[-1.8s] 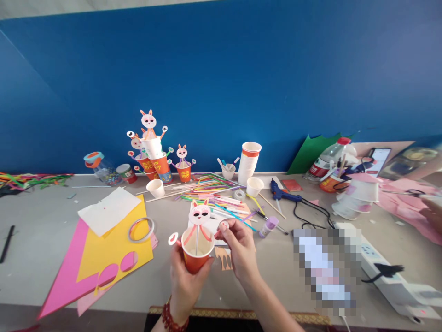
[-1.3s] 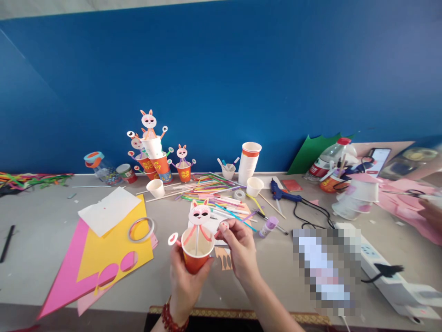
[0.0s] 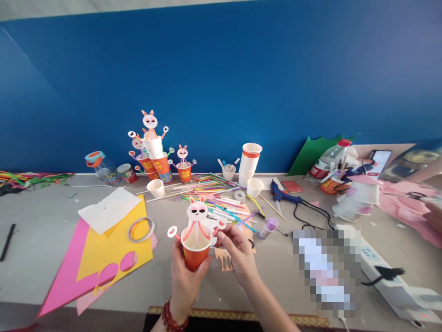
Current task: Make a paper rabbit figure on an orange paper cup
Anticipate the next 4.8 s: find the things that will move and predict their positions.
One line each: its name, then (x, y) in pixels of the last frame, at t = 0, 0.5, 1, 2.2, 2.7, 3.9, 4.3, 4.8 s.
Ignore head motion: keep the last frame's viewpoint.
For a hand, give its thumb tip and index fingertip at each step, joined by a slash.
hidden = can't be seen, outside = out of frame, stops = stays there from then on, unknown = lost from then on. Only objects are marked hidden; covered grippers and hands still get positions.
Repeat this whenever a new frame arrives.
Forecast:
left hand: (207, 253)/(183, 234) (208, 254)/(182, 235) (208, 254)/(181, 235) (187, 244)/(213, 243) (187, 244)/(203, 249) (182, 247)/(202, 240) (178, 243)/(197, 239) (180, 239)/(199, 240)
right hand: (219, 232)/(219, 233) (219, 227)/(221, 233) (220, 226)/(222, 234) (234, 244)/(235, 252) (266, 255)/(265, 264) (290, 201)/(286, 193) (284, 185)/(285, 182) (289, 192)/(285, 185)

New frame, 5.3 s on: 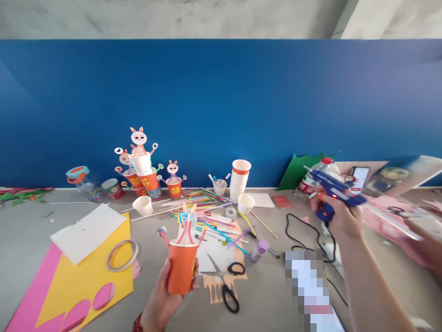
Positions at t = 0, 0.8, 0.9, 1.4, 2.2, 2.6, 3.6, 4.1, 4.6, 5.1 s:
orange paper cup with paper rabbit: (182, 266) (186, 270) (186, 271) (190, 278) (193, 284) stops
blue hot glue gun: (334, 190) (251, 253) (251, 253) (248, 254) (249, 255) (250, 256) (252, 256) (253, 257) (252, 260) (255, 263)
left hand: (173, 257)/(192, 256) (176, 257)/(204, 259) (176, 257)/(205, 260) (176, 270)/(203, 273) (179, 282)/(202, 276) (181, 282)/(201, 277) (182, 284)/(201, 279) (181, 286)/(203, 279) unknown
right hand: (318, 194)/(315, 193) (249, 260)/(249, 260) (248, 260)/(249, 260) (248, 262)/(252, 263) (250, 262)/(254, 264) (250, 262)/(255, 265) (252, 262)/(256, 266) (252, 264)/(256, 267) (251, 266)/(256, 268) (250, 269)/(256, 273)

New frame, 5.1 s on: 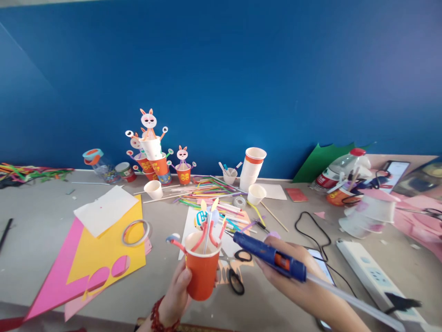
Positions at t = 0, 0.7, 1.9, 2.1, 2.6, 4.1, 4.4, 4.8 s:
orange paper cup with paper rabbit: (202, 269) (199, 260) (210, 271) (210, 272) (211, 272) (209, 276) (201, 261) (188, 253)
blue hot glue gun: (270, 256) (270, 261) (238, 261) (238, 262) (238, 262) (238, 275) (293, 253) (294, 193)
left hand: (188, 266)/(209, 261) (187, 251)/(213, 257) (199, 265)/(209, 245) (200, 266)/(209, 247) (200, 266)/(210, 246) (199, 264)/(209, 252) (191, 259)/(206, 255) (178, 253)/(194, 247)
right hand: (259, 259)/(265, 263) (265, 256)/(264, 250) (229, 269)/(237, 279) (229, 270)/(237, 280) (229, 268)/(238, 280) (231, 282)/(238, 293) (272, 254)/(267, 252) (297, 200)/(298, 196)

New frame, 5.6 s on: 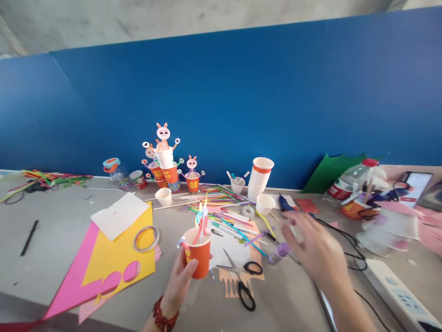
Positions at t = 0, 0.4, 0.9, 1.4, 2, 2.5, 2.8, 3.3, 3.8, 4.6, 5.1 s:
orange paper cup with paper rabbit: (198, 253) (182, 229) (147, 206) (144, 185) (157, 186) (159, 188) (159, 189) (156, 190) stops
left hand: (196, 256)/(198, 242) (188, 238)/(178, 224) (158, 212)/(145, 206) (157, 189)/(145, 184) (167, 191)/(153, 185) (168, 192)/(155, 187) (169, 193)/(155, 190) (167, 193)/(154, 192) (167, 197)/(155, 191) (165, 196)/(152, 191) (164, 198)/(151, 192)
right hand: (284, 226)/(283, 220) (225, 261)/(221, 259) (231, 248)/(229, 251) (227, 249)/(228, 254) (229, 249)/(229, 255) (229, 250)/(229, 256) (229, 251)/(229, 257) (229, 252)/(230, 258) stops

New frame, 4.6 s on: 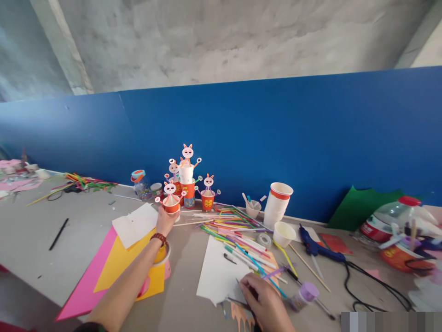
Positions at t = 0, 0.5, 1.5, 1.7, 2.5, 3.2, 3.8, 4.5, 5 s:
black-handled scissors: (249, 305) (249, 305) (255, 309) (257, 315) (280, 328) outside stops
small white paper scrap: hidden hidden hidden hidden hidden (259, 322) (250, 299) (206, 243) hidden
left hand: (179, 210)/(168, 204) (178, 212)/(167, 205) (226, 307)/(227, 291) (224, 301)/(224, 299) (193, 251)/(194, 252) (225, 267)/(232, 262) (251, 300)/(254, 295) (204, 239)/(209, 234) (211, 252)/(213, 240)
right hand: (243, 284)/(243, 293) (243, 285)/(243, 294) (248, 306)/(250, 299) (262, 317)/(257, 314) outside/(278, 327) outside/(256, 318) (262, 300)/(257, 304) (253, 313)/(247, 319) (251, 313)/(246, 318)

